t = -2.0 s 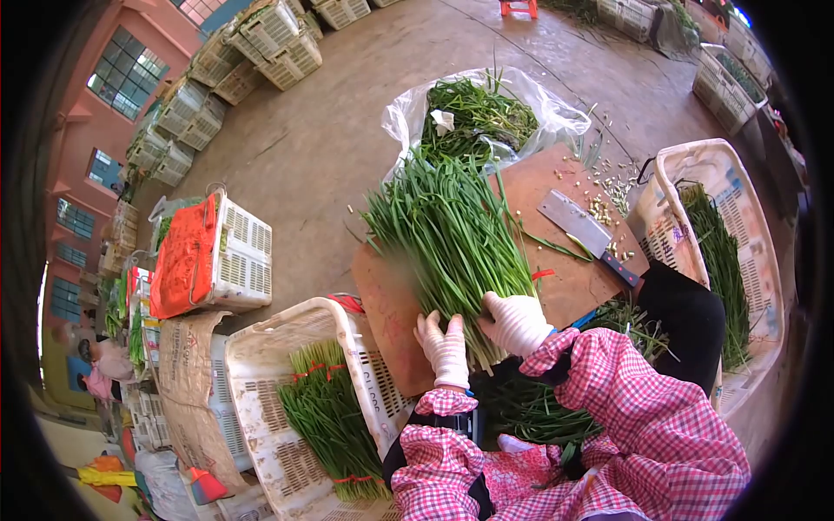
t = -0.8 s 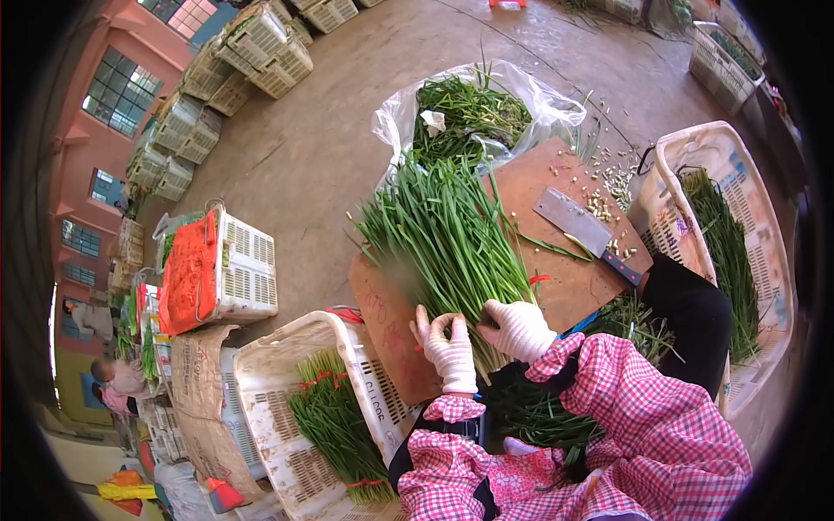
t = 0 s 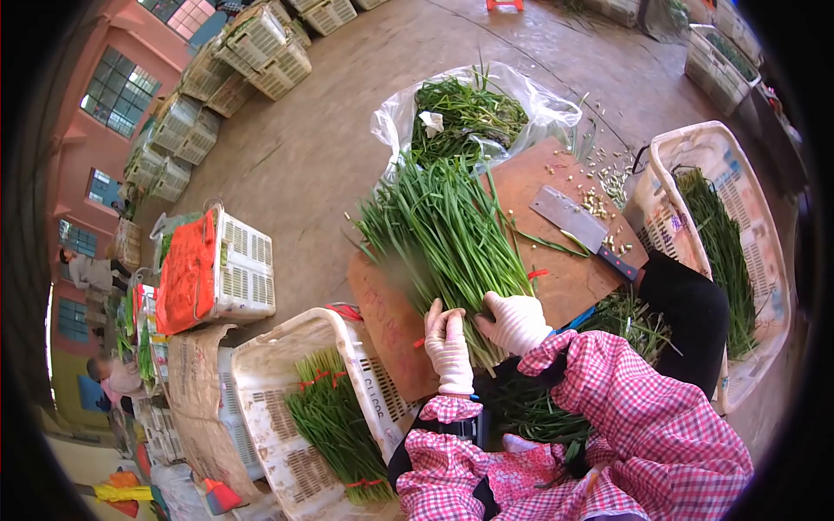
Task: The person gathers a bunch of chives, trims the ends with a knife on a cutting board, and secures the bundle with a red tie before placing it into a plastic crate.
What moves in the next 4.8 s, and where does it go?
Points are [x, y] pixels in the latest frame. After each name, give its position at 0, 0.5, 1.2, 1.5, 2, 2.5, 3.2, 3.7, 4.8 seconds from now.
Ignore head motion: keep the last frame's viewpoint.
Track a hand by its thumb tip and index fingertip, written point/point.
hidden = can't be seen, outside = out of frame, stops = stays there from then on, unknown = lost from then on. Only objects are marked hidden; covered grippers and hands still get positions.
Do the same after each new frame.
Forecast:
bunch of green chives: [450, 251] [455, 245] [454, 235] [453, 237] [455, 233] [457, 236] [460, 237] [460, 237] [448, 242]
left hand: [455, 314]/[462, 313] [461, 303]/[454, 297] [469, 290]/[463, 292] [465, 292]/[467, 295] [472, 290]/[462, 293] [459, 293]/[460, 295] [474, 297]/[461, 308] [461, 302]/[460, 305] [459, 295]/[461, 298]

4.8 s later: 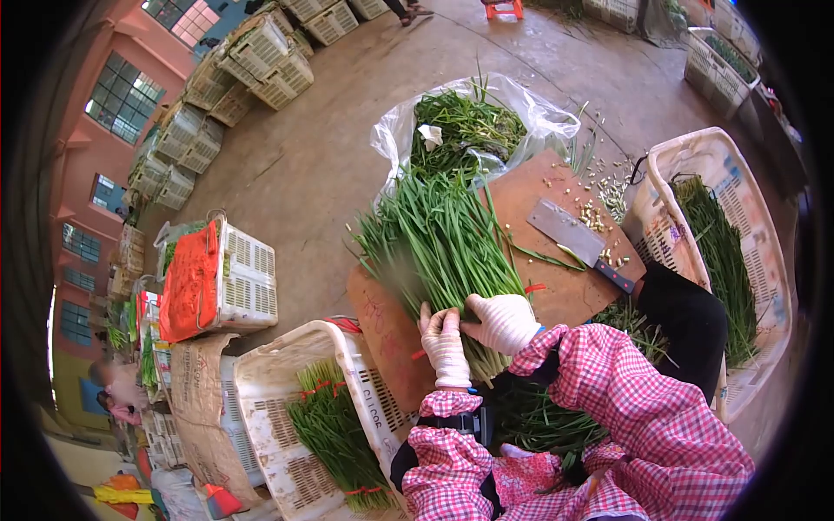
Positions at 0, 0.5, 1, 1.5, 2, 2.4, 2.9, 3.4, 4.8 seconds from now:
left hand: [454, 310]/[456, 313] [456, 309]/[460, 312] [449, 304]/[451, 305] [463, 311]/[454, 309] [450, 318]/[446, 310] [435, 353]/[426, 341] [454, 343]/[443, 326] [418, 363]/[411, 352] [420, 370]/[416, 366]
right hand: [465, 324]/[477, 312] [469, 321]/[479, 313] [486, 336]/[490, 326] [515, 390]/[510, 380] [577, 435]/[576, 421] [488, 394]/[507, 374] [509, 428]/[509, 415] [569, 448]/[572, 430] [558, 290]/[549, 275]

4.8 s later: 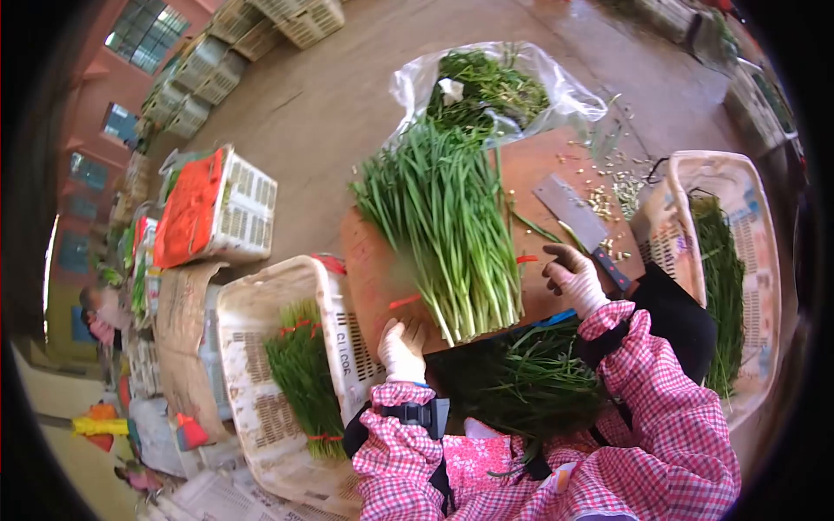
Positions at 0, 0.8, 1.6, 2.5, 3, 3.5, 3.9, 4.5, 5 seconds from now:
bunch of green chives: [447, 228] [447, 228] [447, 228] [427, 244] [426, 244] [416, 216] [437, 222] [453, 227] [499, 236]
red tie: [525, 259] [520, 258] [497, 269] [401, 335] [395, 331] [387, 327] [410, 312] [406, 320] [425, 311]
left hand: [398, 322]/[394, 317] [406, 291]/[411, 297] [411, 295]/[413, 297] [388, 324]/[384, 322] [388, 327]/[379, 324] [393, 323]/[391, 314] [407, 315]/[405, 306] [404, 304]/[401, 300] [408, 300]/[408, 293]
right hand: [551, 268]/[545, 250] [525, 268]/[515, 248] [504, 276]/[500, 264] [412, 342]/[408, 331] [397, 346]/[402, 339] [406, 329]/[403, 321] [422, 320]/[422, 310] [421, 330]/[418, 318] [419, 303]/[417, 289]

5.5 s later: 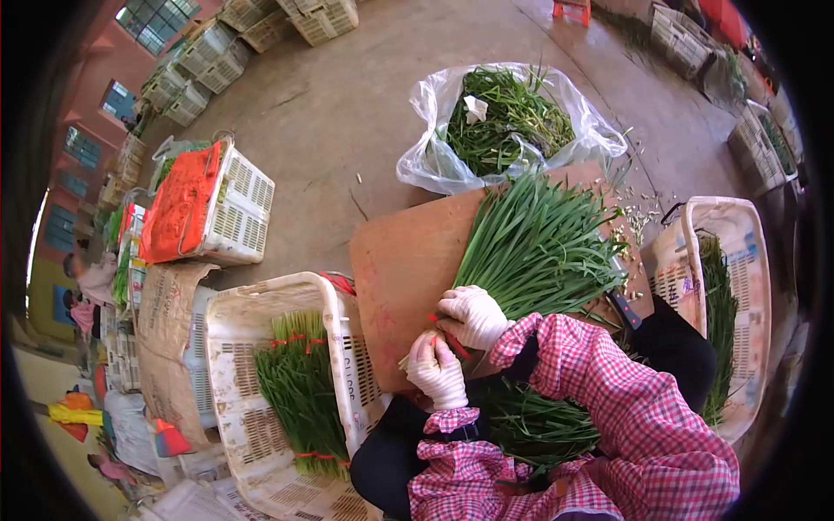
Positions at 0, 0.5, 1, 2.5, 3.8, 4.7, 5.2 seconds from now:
bunch of green chives: [521, 263] [521, 256] [537, 245] [542, 283] [534, 239] [530, 274] [553, 270]
red tie: [453, 343] [455, 348] [457, 350] [479, 370] [483, 369] [470, 360] [472, 356]
left hand: [434, 336]/[432, 335] [440, 344]/[436, 338] [446, 339]/[442, 338] [471, 349]/[464, 343] [481, 368]/[472, 372] [449, 366]/[447, 359] [464, 372]/[456, 366]
right hand: [442, 327]/[443, 316] [432, 326]/[433, 317] [431, 324]/[429, 317] [499, 370]/[498, 359] [439, 362]/[437, 353] [485, 367]/[489, 357] [486, 368]/[478, 348]

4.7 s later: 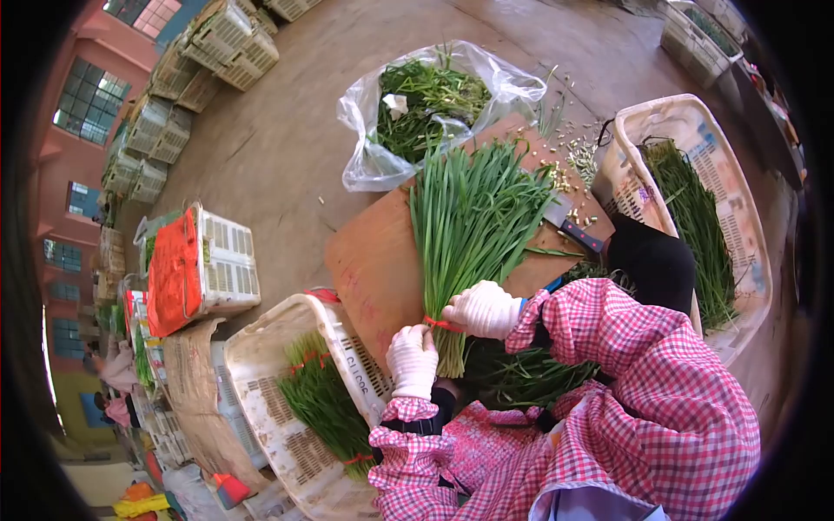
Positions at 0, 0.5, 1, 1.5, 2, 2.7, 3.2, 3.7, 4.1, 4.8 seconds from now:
bunch of green chives: [467, 234] [482, 227] [472, 231] [452, 245] [437, 265] [446, 256] [448, 251] [445, 247] [448, 257] [469, 265]
red tie: [443, 324] [439, 320] [457, 332] [416, 344] [405, 350] [406, 349] [404, 349] [402, 348] [401, 348] [475, 356]
left hand: [428, 335]/[424, 330] [440, 336]/[433, 333] [472, 335]/[426, 297] [433, 350]/[396, 303] [418, 354]/[382, 309] [417, 351]/[379, 307] [421, 350]/[385, 311] [418, 345]/[385, 308] [407, 321]/[362, 297] [471, 332]/[458, 327]
right hand: [456, 327]/[458, 317] [449, 326]/[439, 311] [549, 193]/[546, 174] [585, 149]/[578, 136] [531, 187]/[514, 170] [617, 166]/[600, 154] [507, 154]/[515, 178] [519, 154]/[514, 155] [591, 269]/[573, 232] [481, 321]/[479, 313]

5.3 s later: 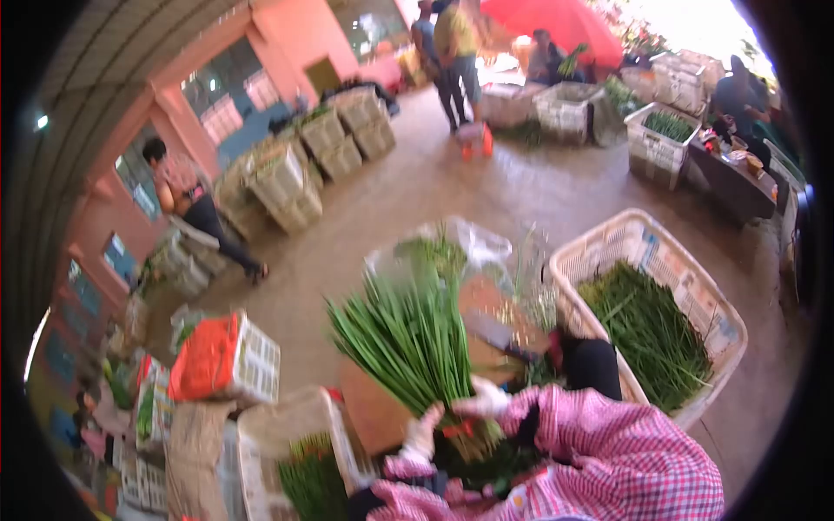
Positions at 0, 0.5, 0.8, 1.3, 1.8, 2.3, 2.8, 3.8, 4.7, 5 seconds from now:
bunch of green chives: [417, 349] [346, 277] [387, 321] [357, 387] [377, 389] [372, 394] [371, 406] [372, 404] stops
red tie: [457, 429] [408, 368] [426, 367] hidden hidden hidden hidden hidden hidden hidden
cleaver with dark handle: [493, 333] [493, 333] [493, 333] [493, 333] [492, 326] [492, 328] [460, 363] [450, 377] [450, 374] [491, 330]
left hand: [434, 406]/[439, 404] [395, 352]/[372, 334] [417, 366]/[404, 357] [400, 396]/[413, 391] [434, 396]/[411, 362] [435, 388]/[421, 362] [444, 395]/[425, 373] [446, 396]/[429, 381] [444, 393]/[427, 376] [442, 398]/[427, 373]
right hand: [454, 408]/[449, 382] [401, 348]/[387, 317] [418, 358]/[409, 336] [387, 386]/[376, 355] [510, 348]/[512, 331] [517, 349]/[513, 335] [479, 382]/[478, 369] [470, 397]/[468, 387] [473, 386]/[469, 381] [502, 356]/[505, 341]

